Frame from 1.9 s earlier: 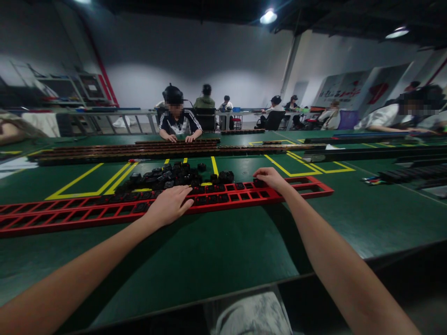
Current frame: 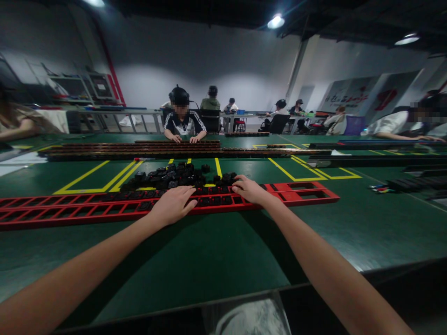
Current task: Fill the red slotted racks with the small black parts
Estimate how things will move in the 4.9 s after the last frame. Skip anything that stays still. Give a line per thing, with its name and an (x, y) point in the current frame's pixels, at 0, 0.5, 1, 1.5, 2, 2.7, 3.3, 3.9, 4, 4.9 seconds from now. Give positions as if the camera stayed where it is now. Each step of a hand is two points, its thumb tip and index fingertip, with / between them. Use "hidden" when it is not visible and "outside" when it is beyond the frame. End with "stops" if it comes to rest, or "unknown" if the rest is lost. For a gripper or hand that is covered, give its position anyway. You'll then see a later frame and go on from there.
small black plastic part: (237, 181) (245, 175) (246, 175) (267, 187) (270, 195) stops
right hand: (232, 188)/(230, 189) (241, 178)/(240, 177) (248, 173)/(247, 171) (263, 184)/(263, 186) (265, 193)/(264, 193) (266, 176)/(266, 177) (259, 179)/(257, 181) (259, 180)/(258, 184) stops

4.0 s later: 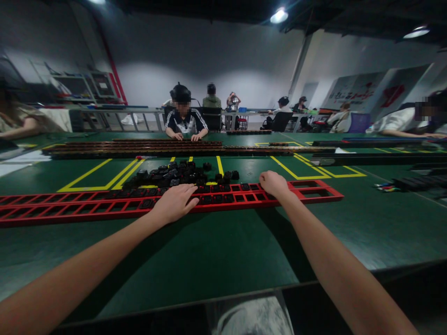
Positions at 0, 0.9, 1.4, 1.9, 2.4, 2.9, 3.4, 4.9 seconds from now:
small black plastic part: hidden (235, 175) (235, 175) (235, 175) (237, 178) (245, 181) (243, 182) (253, 182)
right hand: (262, 178)/(260, 182) (260, 178)/(262, 184) (262, 175)/(262, 179) (239, 183)/(236, 176) (238, 182)/(234, 177) (251, 167)/(245, 171) (249, 173)/(244, 175) (253, 180)/(251, 179)

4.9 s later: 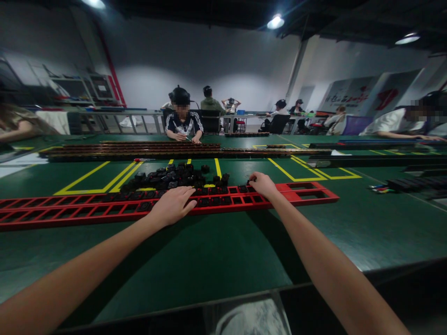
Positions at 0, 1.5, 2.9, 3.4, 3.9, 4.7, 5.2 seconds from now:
small black plastic part: (251, 183) (245, 195) (249, 195) stops
right hand: (250, 181)/(249, 181) (241, 190)/(241, 192) (249, 190)/(243, 192) (247, 192)/(244, 192) (232, 186)/(228, 183) (226, 190)/(222, 183) (216, 191)/(211, 185)

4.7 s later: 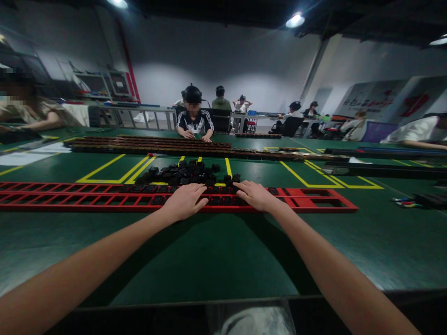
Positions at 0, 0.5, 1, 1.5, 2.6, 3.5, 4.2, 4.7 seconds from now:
small black plastic part: hidden (230, 180) (254, 170) (266, 184) stops
right hand: (237, 191)/(233, 184) (228, 191)/(222, 185) (252, 174)/(253, 167) (266, 181)/(261, 181) (266, 179)/(262, 180) (266, 184)/(263, 183) (268, 185)/(259, 180) (262, 186)/(259, 183)

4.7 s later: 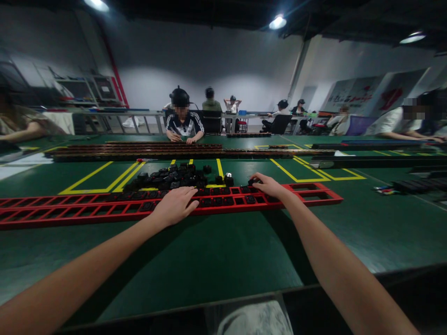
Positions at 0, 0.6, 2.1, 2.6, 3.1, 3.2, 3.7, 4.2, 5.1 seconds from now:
small black plastic part: (254, 181) (254, 182) (254, 187) (255, 187) (257, 190) (257, 190) (257, 190) (257, 190) (254, 188)
right hand: (252, 184)/(250, 182) (254, 184)/(252, 179) (251, 192)/(251, 188) (252, 192)/(252, 189) (257, 198)/(252, 192) (257, 199)/(252, 193) (257, 199)/(253, 192) (256, 198)/(251, 192) (260, 193)/(247, 189)

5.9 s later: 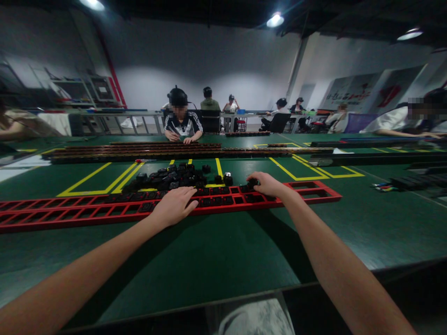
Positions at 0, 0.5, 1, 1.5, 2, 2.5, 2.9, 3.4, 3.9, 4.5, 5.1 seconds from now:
right hand: (255, 187)/(245, 182) (255, 186)/(243, 182) (251, 185)/(245, 183) (252, 184)/(245, 178) (252, 185)/(245, 180) (253, 184)/(246, 181) (250, 184)/(244, 180) (248, 186)/(243, 181) (252, 184)/(245, 181) (252, 190)/(246, 187) (259, 190)/(249, 193)

